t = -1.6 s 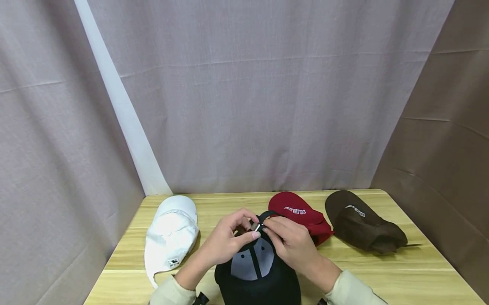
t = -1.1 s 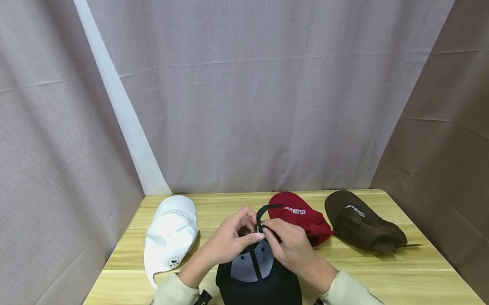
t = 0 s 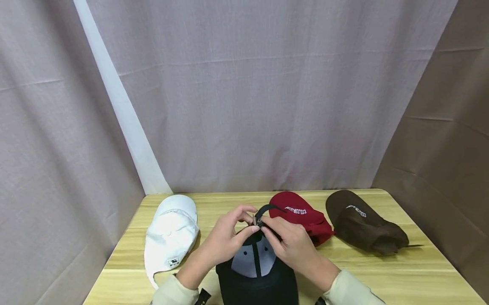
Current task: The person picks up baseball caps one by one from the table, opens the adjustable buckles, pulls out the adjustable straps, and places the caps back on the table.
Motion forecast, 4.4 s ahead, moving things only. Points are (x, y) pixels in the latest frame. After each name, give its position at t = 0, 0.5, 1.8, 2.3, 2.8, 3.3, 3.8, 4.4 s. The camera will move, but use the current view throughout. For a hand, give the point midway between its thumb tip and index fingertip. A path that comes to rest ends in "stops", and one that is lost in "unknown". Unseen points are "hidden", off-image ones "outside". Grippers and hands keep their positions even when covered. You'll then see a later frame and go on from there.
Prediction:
left hand: (267, 219) (264, 225) (261, 229) (260, 231) (264, 228) (262, 227) (262, 230) (266, 227)

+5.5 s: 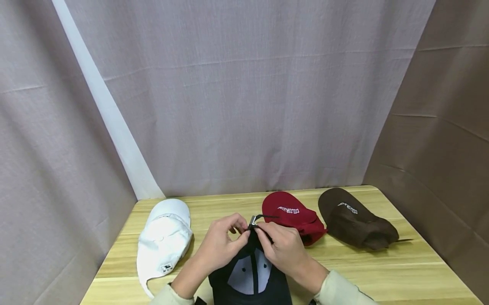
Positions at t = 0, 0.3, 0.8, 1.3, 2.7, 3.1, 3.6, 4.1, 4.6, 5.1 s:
left hand: (257, 231) (257, 233) (258, 229) (258, 228) (255, 229) (255, 228) (253, 229) (252, 228) (254, 225) (258, 219)
right hand: (264, 226) (265, 226) (264, 226) (263, 226) (260, 228) (260, 227) (262, 222) (264, 216) stops

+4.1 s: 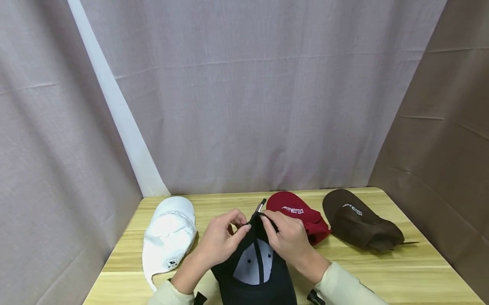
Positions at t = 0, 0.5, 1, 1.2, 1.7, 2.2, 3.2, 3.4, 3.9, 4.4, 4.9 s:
left hand: (256, 226) (259, 223) (262, 218) (261, 219) (258, 222) (260, 220) (256, 222) (256, 222) (257, 228) (257, 234) (241, 226)
right hand: (269, 215) (269, 214) (268, 217) (267, 217) (268, 216) (266, 218) (268, 216) (268, 215) (269, 217) (265, 228) (268, 230)

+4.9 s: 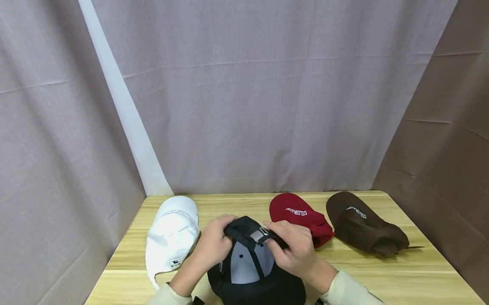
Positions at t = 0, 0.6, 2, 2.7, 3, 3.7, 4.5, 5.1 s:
black baseball cap: (255, 264) (237, 238) (248, 272) (240, 234) stops
left hand: (245, 226) (233, 213) (236, 272) (242, 247) (245, 249) (247, 239) stops
right hand: (273, 231) (293, 218) (316, 204) (316, 204) (318, 204) (326, 202) (312, 224) (319, 228)

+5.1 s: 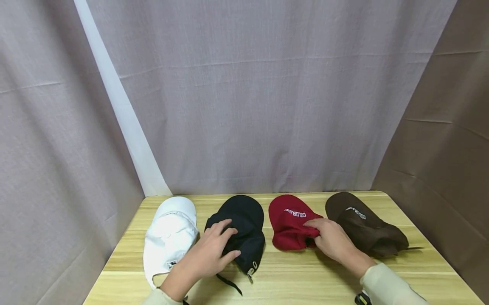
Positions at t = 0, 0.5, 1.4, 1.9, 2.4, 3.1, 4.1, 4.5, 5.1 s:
red baseball cap: (296, 223) (289, 221) (277, 219) (276, 218) (271, 224) (269, 242) (263, 257) (261, 258) (260, 261)
left hand: (246, 240) (248, 240) (267, 241) (272, 237) (270, 219) (268, 210) (259, 239) (269, 226) (272, 234)
right hand: (318, 229) (313, 216) (305, 217) (301, 211) (295, 205) (296, 226) (287, 229) (282, 228) (279, 232)

